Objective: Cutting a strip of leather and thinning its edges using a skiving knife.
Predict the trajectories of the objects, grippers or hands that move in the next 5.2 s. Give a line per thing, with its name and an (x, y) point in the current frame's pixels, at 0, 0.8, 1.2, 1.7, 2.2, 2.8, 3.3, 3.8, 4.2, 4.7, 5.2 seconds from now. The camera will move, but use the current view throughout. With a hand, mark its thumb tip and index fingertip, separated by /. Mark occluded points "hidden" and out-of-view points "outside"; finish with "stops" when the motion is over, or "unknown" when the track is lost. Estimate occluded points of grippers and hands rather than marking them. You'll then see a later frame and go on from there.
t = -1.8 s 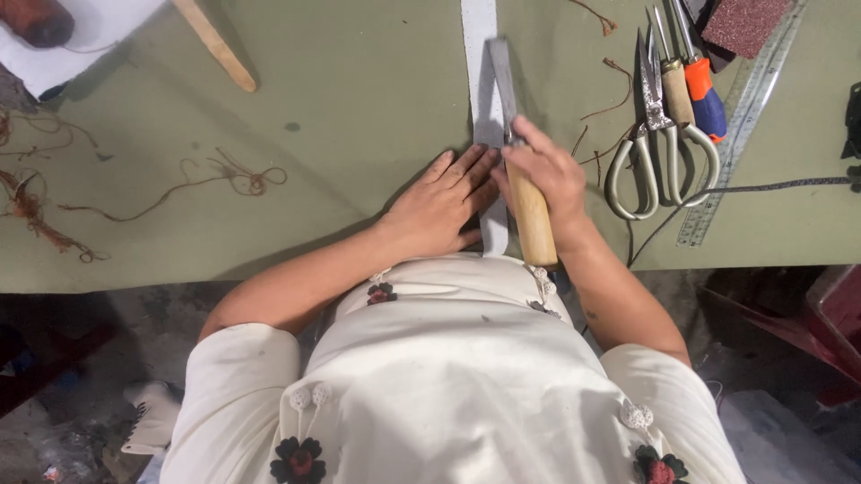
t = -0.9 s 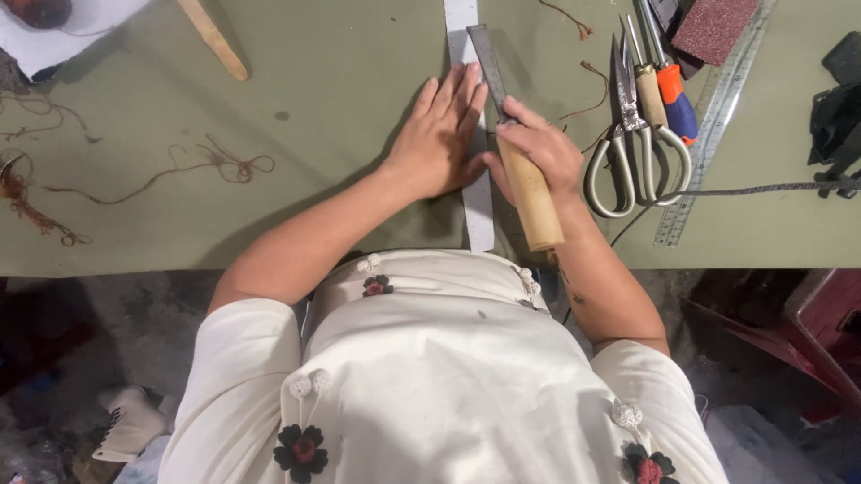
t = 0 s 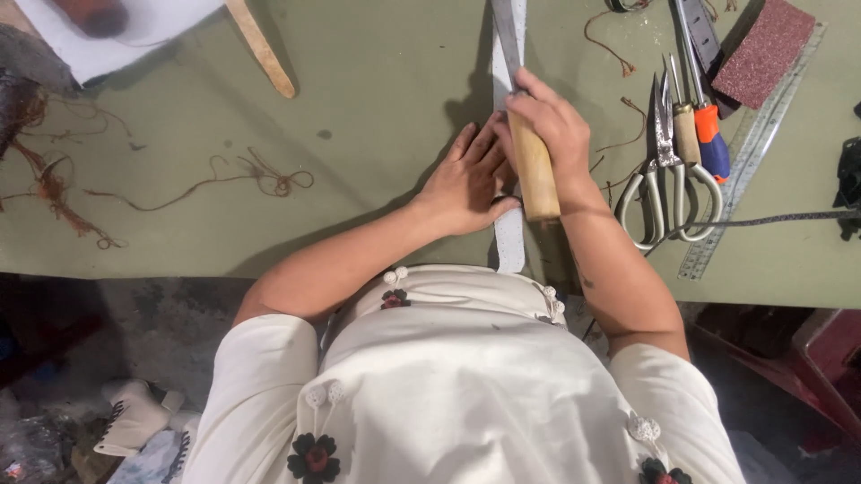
wooden-handled skiving knife: (518, 108) (529, 142) (535, 134) (532, 105) (528, 91) (524, 50) (526, 48) (618, 66) (612, 69) (565, 136) (544, 139)
leather strip, pale grey with a dark side: (506, 108) (508, 116) (509, 110) (508, 108) (505, 109) (504, 106) (505, 104) (517, 106) (536, 108) (536, 110) (528, 111)
left hand: (518, 204)/(515, 157) (513, 205)/(524, 143) (515, 203)/(523, 142) (517, 205)/(524, 142) (515, 203)/(523, 142) (517, 203)/(522, 139) (517, 203)/(524, 138) (531, 35)/outside (540, 45)/outside (494, 149)/(495, 81) (508, 204)/(522, 152)
right hand: (498, 124)/(506, 105) (503, 147)/(518, 132) (509, 139)/(522, 124) (507, 116)/(522, 96) (503, 101)/(518, 76) (497, 60)/(513, 32) (498, 64)/(514, 35) (592, 69)/(621, 47) (587, 73)/(616, 49) (540, 142)/(564, 118) (516, 149)/(532, 127)

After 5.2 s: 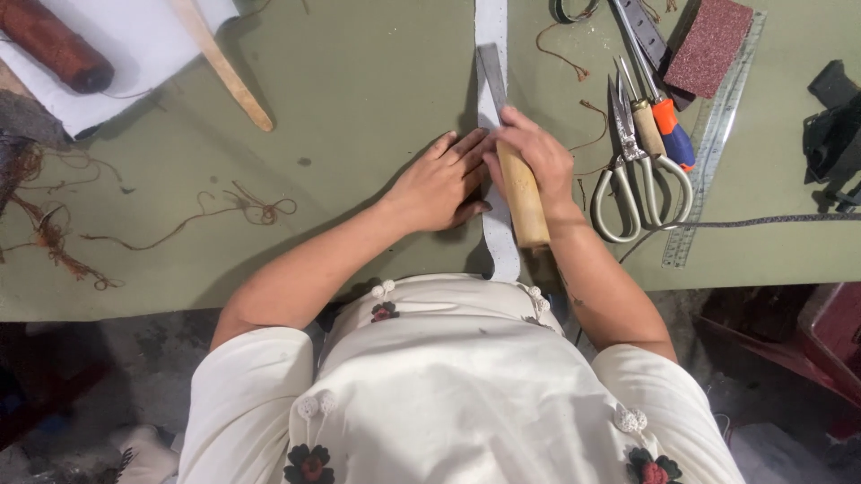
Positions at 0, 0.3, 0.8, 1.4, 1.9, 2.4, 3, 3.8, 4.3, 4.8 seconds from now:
wooden-handled skiving knife: (509, 145) (512, 141) (518, 118) (513, 86) (504, 139) (507, 168) (506, 118) (559, 97) (650, 94) (661, 93)
leather strip, pale grey with a dark side: (490, 121) (489, 121) (492, 117) (489, 117) (485, 117) (483, 123) (483, 119) (488, 115) (494, 131) (482, 142)
left hand: (487, 211)/(494, 160) (488, 210)/(496, 157) (489, 208)/(498, 156) (490, 205)/(498, 153) (488, 210)/(490, 165) (485, 211)/(489, 161) (488, 207)/(494, 157) (487, 206)/(493, 155) (473, 87)/(506, 48) (433, 93)/(430, 98)
right hand: (484, 157)/(495, 135) (490, 149)/(497, 126) (494, 132)/(505, 105) (487, 105)/(502, 80) (478, 151)/(489, 130) (477, 162)/(485, 149) (475, 117)/(486, 97) (521, 89)/(538, 63) (628, 76)/(639, 69) (650, 73)/(655, 68)

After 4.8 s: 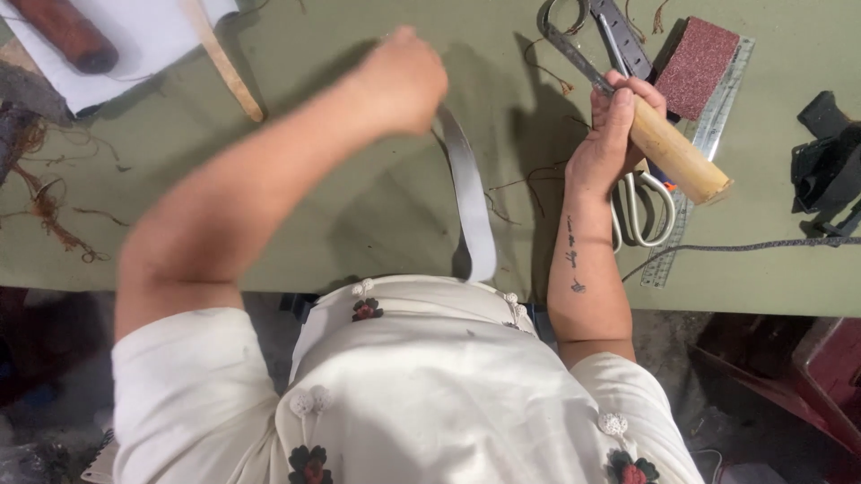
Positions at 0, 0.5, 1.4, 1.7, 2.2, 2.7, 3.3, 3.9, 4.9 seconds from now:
wooden-handled skiving knife: (635, 113) (621, 115) (606, 124) (609, 119) (610, 122) (606, 119) (594, 126) (480, 219) (469, 181)
leather strip, pale grey with a dark side: (457, 148) (425, 144) (369, 138) (373, 136) (371, 138) (450, 96) (448, 115) (458, 127) (456, 130)
right hand: (624, 93)/(631, 89) (608, 96)/(616, 92) (593, 106)/(595, 98) (595, 103)/(596, 95) (597, 103)/(596, 95) (595, 103)/(594, 95) (580, 114)/(583, 101) (455, 231)/(474, 199) (438, 199)/(460, 162)

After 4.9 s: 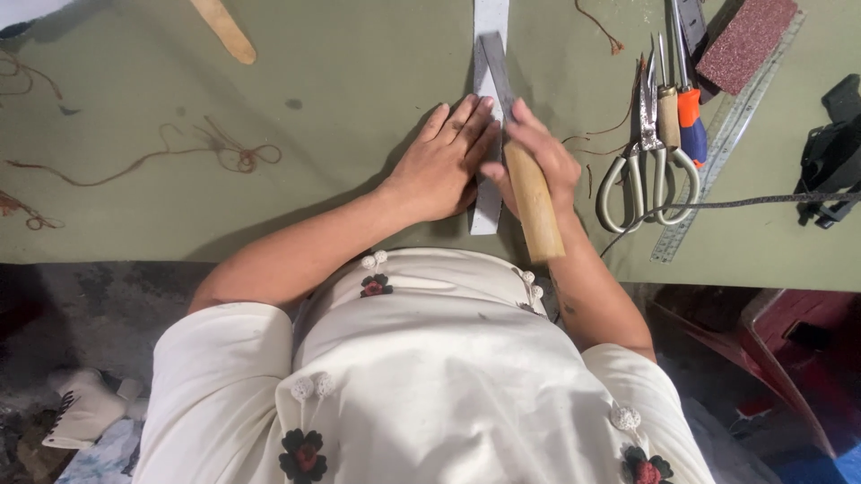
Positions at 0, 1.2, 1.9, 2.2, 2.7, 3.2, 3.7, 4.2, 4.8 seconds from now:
wooden-handled skiving knife: (517, 148) (519, 153) (510, 95) (526, 133) (536, 126) (545, 117) (617, 143) (540, 172) (537, 157)
leather strip, pale grey with a dark side: (488, 81) (487, 78) (487, 76) (490, 78) (490, 71) (492, 60) (512, 110) (500, 101) (498, 98)
left hand: (478, 181)/(499, 121) (471, 190)/(496, 124) (478, 185)/(496, 123) (474, 187)/(498, 121) (469, 186)/(498, 120) (473, 184)/(514, 138) (497, 203)/(551, 175) (511, 179)/(516, 120) (514, 181)/(514, 118)
right hand: (478, 167)/(507, 125) (490, 163)/(510, 133) (483, 107)/(502, 78) (497, 136)/(516, 109) (505, 127)/(525, 100) (516, 115)/(538, 88) (585, 148)/(614, 120) (514, 189)/(532, 150) (508, 174)/(528, 135)

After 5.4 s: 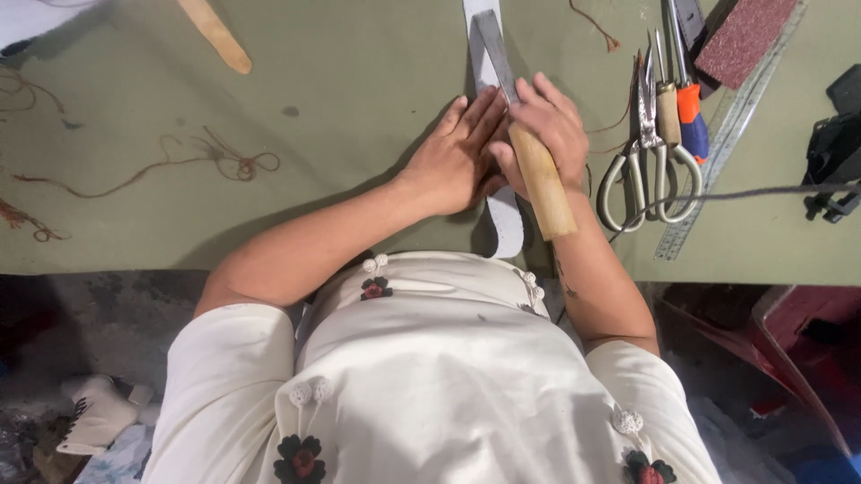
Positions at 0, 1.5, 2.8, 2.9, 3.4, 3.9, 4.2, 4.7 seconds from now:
wooden-handled skiving knife: (518, 126) (525, 141) (516, 124) (518, 125) (509, 105) (506, 98) (506, 81) (529, 67)
right hand: (492, 151)/(511, 115) (498, 147)/(509, 122) (490, 127)/(503, 100) (492, 129)/(508, 104) (486, 110)/(501, 84) (481, 103)/(497, 79) (477, 90)/(496, 61) (498, 76)/(519, 44)

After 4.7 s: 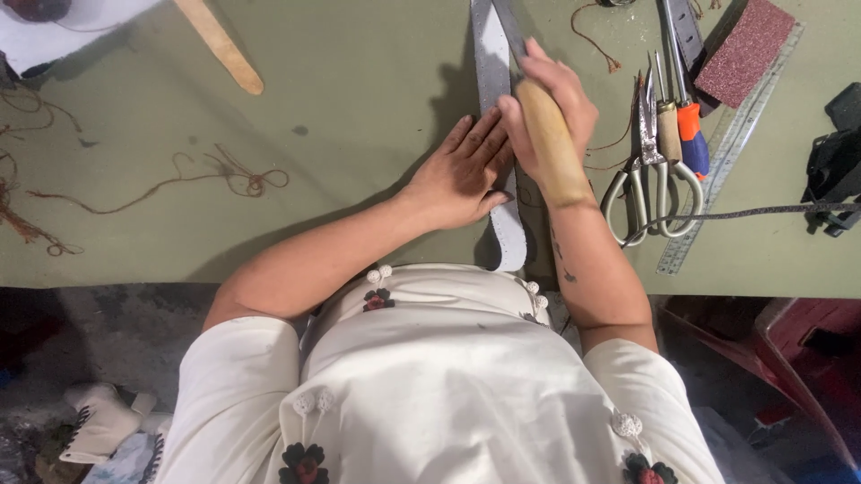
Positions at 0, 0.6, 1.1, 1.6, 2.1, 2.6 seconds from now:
wooden-handled skiving knife: (530, 89) (526, 112) (520, 74) (518, 53) (511, 56) (524, 47)
left hand: (508, 198)/(516, 134) (506, 186)/(508, 114) (509, 187)/(513, 118) (504, 189)/(517, 127) (505, 189)/(517, 127) (479, 186)/(513, 187)
right hand: (500, 98)/(520, 68) (500, 124)/(517, 97) (494, 87)/(512, 57) (490, 66)/(506, 35) (484, 71)/(501, 40) (493, 64)/(515, 32)

